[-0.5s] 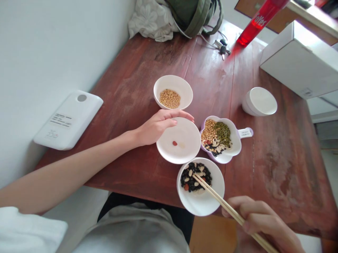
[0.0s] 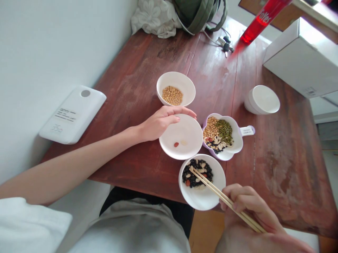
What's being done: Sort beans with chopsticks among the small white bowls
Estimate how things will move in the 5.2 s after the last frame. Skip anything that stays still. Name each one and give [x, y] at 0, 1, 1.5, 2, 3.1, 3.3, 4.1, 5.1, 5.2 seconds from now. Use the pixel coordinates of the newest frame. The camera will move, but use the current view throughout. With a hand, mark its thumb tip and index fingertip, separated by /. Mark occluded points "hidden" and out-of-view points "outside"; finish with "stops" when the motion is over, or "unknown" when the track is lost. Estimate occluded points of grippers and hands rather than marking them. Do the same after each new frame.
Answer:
pair of wooden chopsticks: [231, 204] [226, 205] [238, 205] [219, 204] [234, 206] [237, 213] [245, 223] [249, 230] [245, 228]
right hand: outside/[234, 215] outside/[231, 219] [256, 237]/[253, 240] outside/[219, 220] [254, 244]/[255, 246] [256, 245]/[249, 246] [281, 249]/[230, 217] outside/[232, 228] outside/[230, 227]

